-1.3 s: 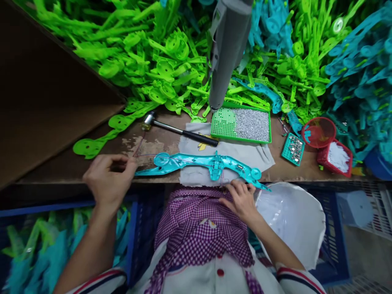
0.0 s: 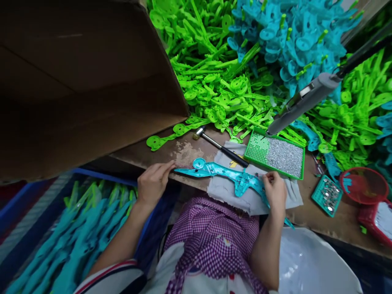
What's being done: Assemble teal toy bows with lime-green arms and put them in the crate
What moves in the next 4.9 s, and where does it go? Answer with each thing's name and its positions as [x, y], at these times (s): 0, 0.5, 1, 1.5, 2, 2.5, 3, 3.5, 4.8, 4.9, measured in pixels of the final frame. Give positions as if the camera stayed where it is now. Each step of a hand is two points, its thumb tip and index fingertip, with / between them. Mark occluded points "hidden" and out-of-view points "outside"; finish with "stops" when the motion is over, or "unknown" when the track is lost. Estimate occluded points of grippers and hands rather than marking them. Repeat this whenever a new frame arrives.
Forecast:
teal toy bow body: [241, 182] [241, 180] [242, 179] [242, 179] [242, 179] [247, 180] [240, 183] [238, 187] [252, 189] [252, 190]
lime-green bow arm: hidden hidden hidden hidden [196, 118] [179, 145] [172, 151] [161, 153] [195, 149] [195, 149]
left hand: [173, 168]/[177, 162] [156, 154]/[145, 140] [163, 150]/[163, 143] [213, 123]/[214, 106] [204, 112]/[201, 108] [168, 161]/[161, 164] [175, 170]/[177, 168] [169, 178]/[167, 169] [206, 173]/[210, 163] [207, 175]/[210, 165]
right hand: [264, 172]/[263, 174] [267, 188]/[267, 182] [228, 188]/[224, 185] [223, 197]/[219, 196] [224, 201]/[220, 199] [214, 166]/[213, 163] [190, 168]/[188, 158] [193, 165]/[196, 164] [228, 179]/[226, 178] [227, 179]/[226, 178]

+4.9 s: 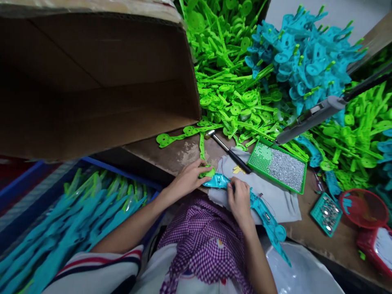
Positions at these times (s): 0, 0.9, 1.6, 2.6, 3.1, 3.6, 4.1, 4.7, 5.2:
teal toy bow body: [252, 199] [258, 206] [244, 201] stops
lime-green bow arm: [203, 152] [202, 159] [202, 154] [202, 165] [203, 166] [203, 167] [203, 164] [202, 164] [203, 167]
left hand: [211, 179]/[215, 169] [208, 177]/[212, 162] [224, 179]/[227, 181] [200, 147]/[206, 145] [202, 147]/[204, 145] stops
right hand: [230, 185]/[229, 184] [233, 185]/[232, 186] [223, 185]/[228, 164] [203, 148]/[206, 152] [202, 148]/[205, 152] [204, 150]/[207, 153] [199, 157]/[198, 155] [200, 166]/[201, 164] [206, 165]/[206, 167]

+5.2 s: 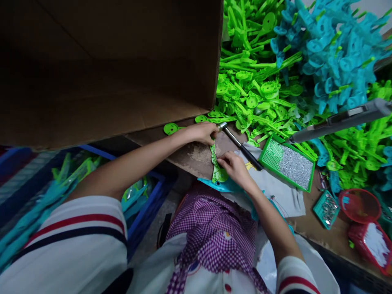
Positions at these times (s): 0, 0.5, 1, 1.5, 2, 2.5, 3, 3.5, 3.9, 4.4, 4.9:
teal toy bow body: [256, 206] [256, 206] [256, 206] [256, 206] [256, 206] [256, 206] [265, 202] [265, 204] [266, 204] [267, 201] [270, 202]
lime-green bow arm: [214, 162] [214, 161] [214, 161] [214, 159] [215, 160] [216, 162] [214, 160] [214, 160] [215, 157] [216, 154] [215, 152]
left hand: [211, 142]/[213, 140] [211, 142]/[214, 139] [211, 142]/[213, 140] [213, 142]/[215, 138] [217, 165]/[219, 165] [216, 164]/[217, 164] [216, 163]/[215, 164] [214, 162]/[214, 164] [214, 162]/[214, 164] [226, 183]/[234, 181] [227, 188]/[233, 182]
right hand: [218, 160]/[218, 162] [214, 161]/[219, 162] [216, 160]/[220, 161] [217, 177]/[217, 176] [223, 171]/[223, 172] [224, 172]/[222, 169] [229, 181]/[224, 174] [232, 186]/[226, 177] [235, 192]/[229, 181] [236, 191]/[230, 182] [240, 188]/[237, 186]

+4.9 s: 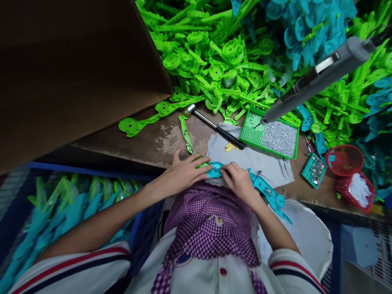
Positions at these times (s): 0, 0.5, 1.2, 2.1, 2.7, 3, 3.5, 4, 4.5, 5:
teal toy bow body: [253, 180] [253, 179] [255, 179] [256, 179] [259, 174] [259, 175] [259, 174] [260, 174] [256, 176] [260, 177]
lime-green bow arm: [187, 141] [187, 140] [187, 141] [186, 140] [194, 141] [196, 145] stops
lime-green bow arm: [176, 105] [176, 105] [176, 105] [176, 105] [176, 105] [176, 105] [176, 105] [176, 108] [157, 118] [160, 115]
left hand: [207, 176]/[214, 168] [208, 174]/[215, 168] [208, 175]/[214, 170] [210, 175]/[217, 169] [221, 176]/[225, 170] [220, 145]/[224, 136] [169, 117]/[166, 111] [164, 124]/[166, 123] [155, 141]/[157, 140] [185, 151]/[186, 147]
right hand: [222, 172]/[221, 171] [222, 168]/[223, 170] [234, 171]/[234, 174] [235, 168]/[236, 173] [238, 172]/[241, 162] [231, 172]/[231, 162] [231, 171]/[231, 164] [232, 172]/[230, 166] [220, 177]/[215, 173] [265, 157]/[259, 154]

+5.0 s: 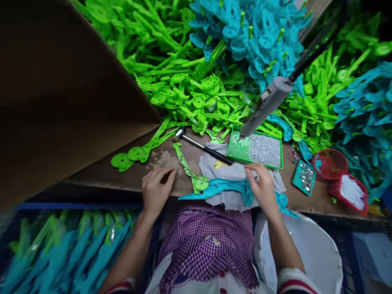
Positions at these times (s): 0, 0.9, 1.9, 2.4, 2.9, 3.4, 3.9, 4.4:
lime-green bow arm: [186, 167] [187, 163] [186, 158] [186, 158] [186, 158] [189, 166] stops
translucent plastic arm cover: hidden hidden hidden hidden [169, 144] [176, 163] [179, 162] [180, 165]
left hand: [173, 175]/[174, 171] [183, 162]/[180, 156] [238, 101]/[241, 101] [252, 103]/[258, 99] [153, 160]/[153, 155] [183, 181]/[179, 174] [189, 180]/[182, 174] [191, 182]/[175, 165]
right hand: [246, 172]/[242, 169] [191, 178]/[184, 165] [188, 178]/[186, 165] [188, 178]/[185, 169] [189, 177]/[185, 166] [193, 167]/[184, 167] stops

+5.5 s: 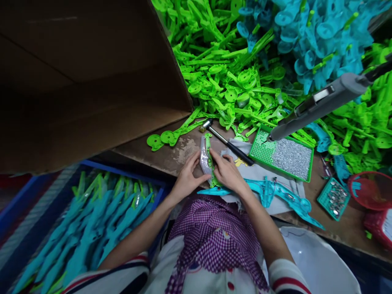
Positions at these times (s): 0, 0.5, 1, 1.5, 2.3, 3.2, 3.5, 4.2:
translucent plastic arm cover: [204, 156] [207, 160] [207, 164] [207, 165] [210, 161] [212, 159] [211, 162] [209, 167]
left hand: [211, 175]/[201, 151] [206, 160]/[209, 153] [206, 152]/[209, 147] [206, 152]/[211, 147] [216, 170]/[215, 171] [217, 171]/[215, 171] [218, 170]/[215, 171] [212, 122]/[208, 115]
right hand: [217, 167]/[209, 149] [217, 167]/[210, 151] [216, 167]/[209, 153] [218, 176]/[219, 174] [217, 175]/[217, 173] [223, 192]/[221, 178] [215, 195]/[215, 177] [213, 192]/[213, 175]

